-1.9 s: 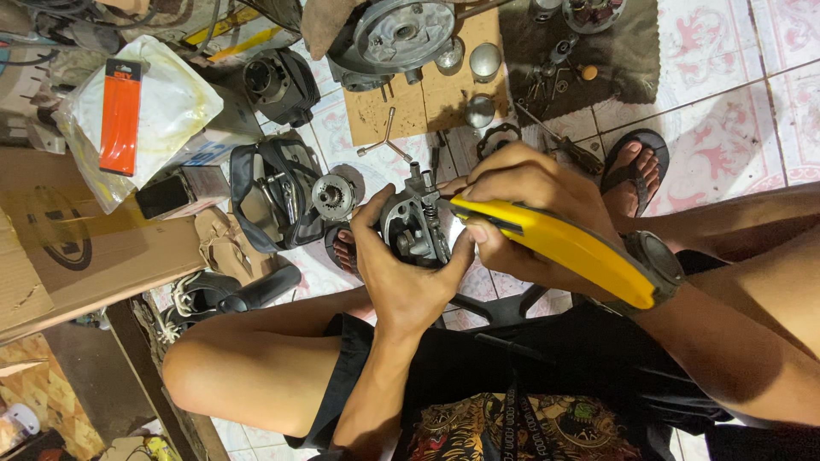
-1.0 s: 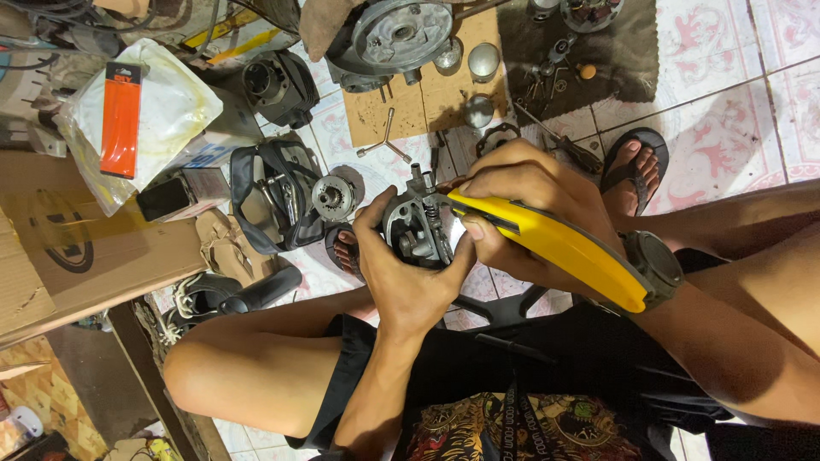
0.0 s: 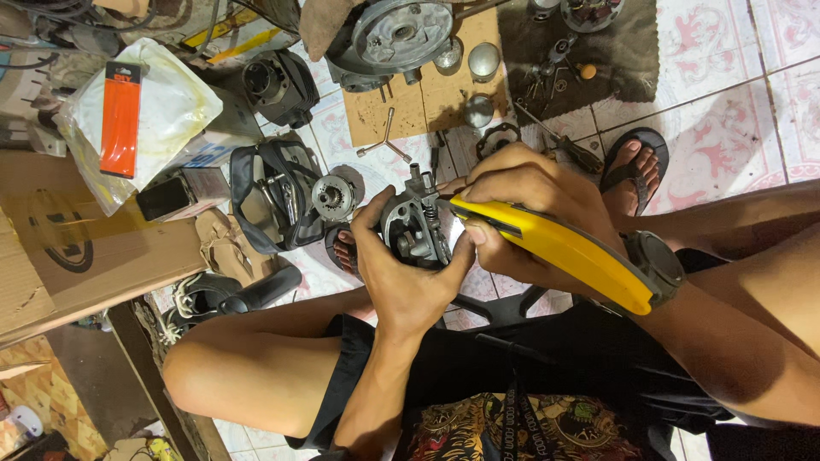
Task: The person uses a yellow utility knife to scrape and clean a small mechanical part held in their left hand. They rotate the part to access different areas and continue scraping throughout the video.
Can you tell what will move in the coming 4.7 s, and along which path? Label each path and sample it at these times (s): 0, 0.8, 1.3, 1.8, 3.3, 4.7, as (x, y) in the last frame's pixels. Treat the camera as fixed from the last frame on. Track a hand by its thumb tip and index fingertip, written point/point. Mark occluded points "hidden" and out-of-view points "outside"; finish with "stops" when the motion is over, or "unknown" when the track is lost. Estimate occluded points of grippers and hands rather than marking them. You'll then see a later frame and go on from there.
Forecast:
yellow utility knife: (552, 241) (546, 261) (503, 266) (566, 215) (548, 238) (498, 267)
right hand: (473, 234)/(467, 195) (475, 236)/(468, 192) (463, 246)/(429, 197) (483, 209)/(473, 178) (479, 228)/(459, 193) (452, 256)/(424, 199)

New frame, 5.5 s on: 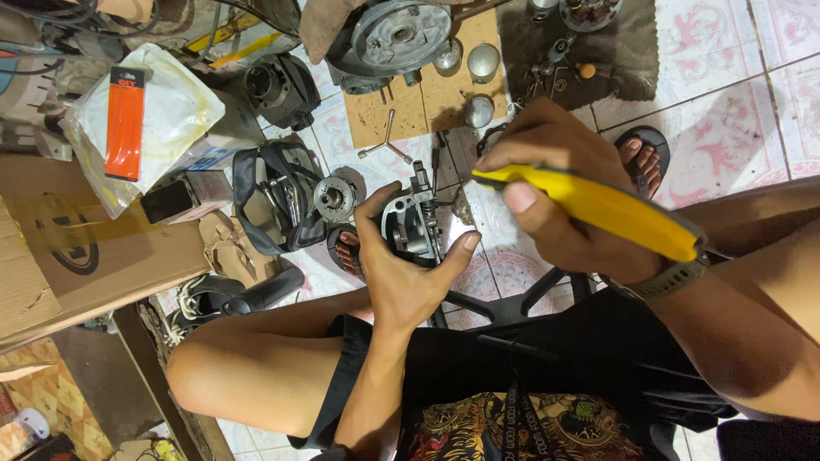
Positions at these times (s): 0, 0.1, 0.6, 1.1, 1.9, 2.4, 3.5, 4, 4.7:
yellow utility knife: (589, 204) (592, 192) (583, 190) (556, 210) (548, 227) (529, 245) (528, 241) (530, 251) (534, 256)
small grey metal housing with spring: (414, 223) (414, 223) (413, 224) (412, 217) (409, 212) stops
left hand: (466, 236)/(392, 192) (468, 235)/(390, 192) (357, 247)/(393, 192) (369, 225)/(384, 188) (373, 224)/(378, 187) (374, 224)/(369, 175) (391, 226)/(375, 182) (391, 226)/(382, 180) (391, 225)/(386, 181)
right hand: (513, 188)/(480, 164) (518, 182)/(487, 165) (492, 200)/(488, 173) (464, 228)/(465, 194) (458, 239)/(455, 210) (451, 252)/(448, 221) (454, 245)/(451, 212) (459, 250)/(449, 224) (460, 261)/(453, 230)

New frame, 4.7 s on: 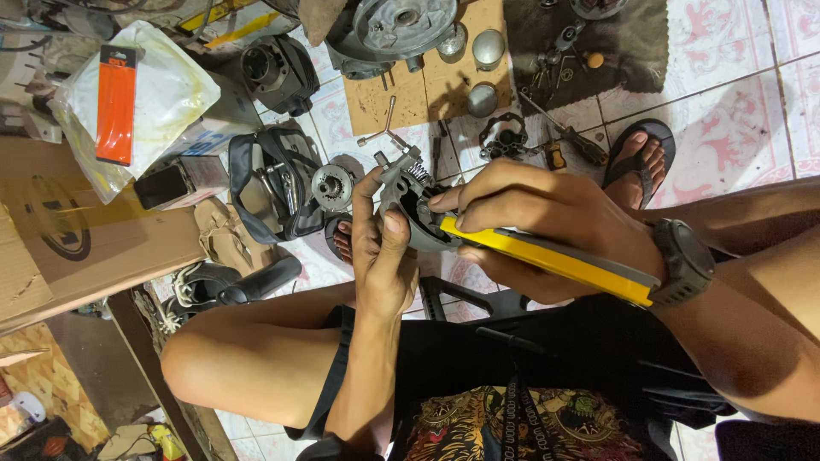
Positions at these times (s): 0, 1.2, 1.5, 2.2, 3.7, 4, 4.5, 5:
yellow utility knife: (546, 255) (548, 261) (548, 260) (540, 274) (524, 238) (523, 238) (531, 230) (527, 237)
small grey metal housing with spring: (414, 201) (415, 206) (415, 205) (419, 206) (439, 239) stops
left hand: (394, 219)/(388, 172) (394, 222)/(393, 175) (394, 221)/(392, 175) (391, 220)/(396, 171) (417, 191)/(437, 231) (419, 190)/(432, 232) (417, 191)/(427, 232) (414, 190)/(423, 234)
right hand: (467, 258)/(461, 226) (478, 263)/(461, 228) (480, 265)/(459, 225) (479, 278)/(455, 241) (458, 259)/(462, 237) stops

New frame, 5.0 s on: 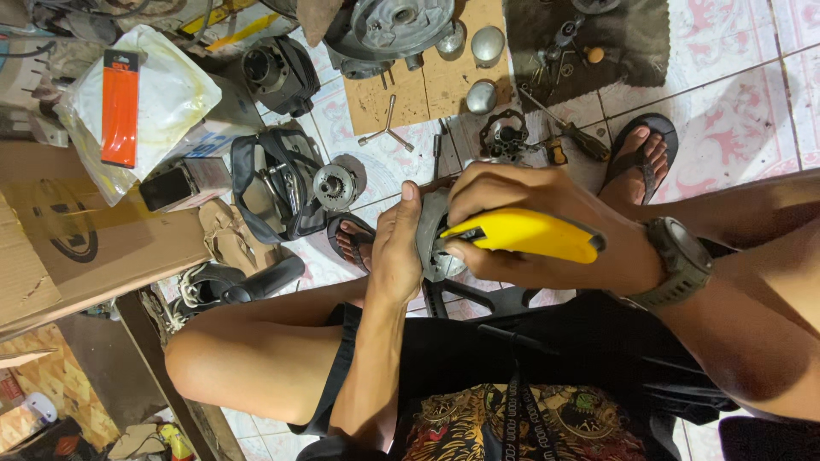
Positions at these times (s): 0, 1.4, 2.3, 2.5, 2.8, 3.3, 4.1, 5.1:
yellow utility knife: (520, 232) (553, 217) (543, 232) (542, 233) (541, 239) (541, 236) (538, 241) (546, 248)
small grey metal housing with spring: (434, 234) (418, 210) (407, 207) (405, 207) (405, 207) (403, 208) (404, 209) (409, 210)
left hand: (410, 188)/(420, 232) (370, 199)/(409, 173) (369, 219)/(374, 176) (368, 221)/(369, 176) (368, 222)/(368, 177) (369, 223)/(366, 178) (368, 222)/(367, 179) (371, 224)/(374, 179)
right hand: (452, 253)/(453, 232) (467, 217)/(471, 188) (453, 227)/(455, 199) (453, 231)/(451, 200) (453, 235)/(450, 206) (452, 232)/(452, 206) (455, 239)/(449, 210) (462, 249)/(456, 215)

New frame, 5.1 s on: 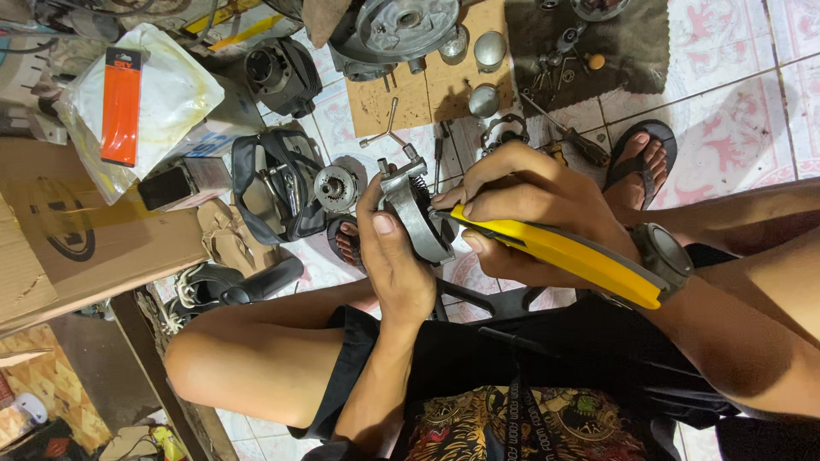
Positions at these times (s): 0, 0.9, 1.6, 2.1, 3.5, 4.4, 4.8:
yellow utility knife: (557, 250) (557, 252) (553, 250) (559, 251) (560, 252) (514, 261) (491, 283)
left hand: (379, 224)/(381, 180) (380, 225)/(377, 180) (382, 223)/(378, 179) (382, 224)/(379, 179) (377, 221)/(380, 177) (368, 213)/(378, 175) (372, 208)/(379, 172)
right hand: (473, 249)/(468, 216) (476, 252)/(465, 215) (470, 247)/(462, 213) (478, 250)/(467, 212) (473, 236)/(468, 207) (465, 204)/(450, 170) (459, 221)/(427, 204)

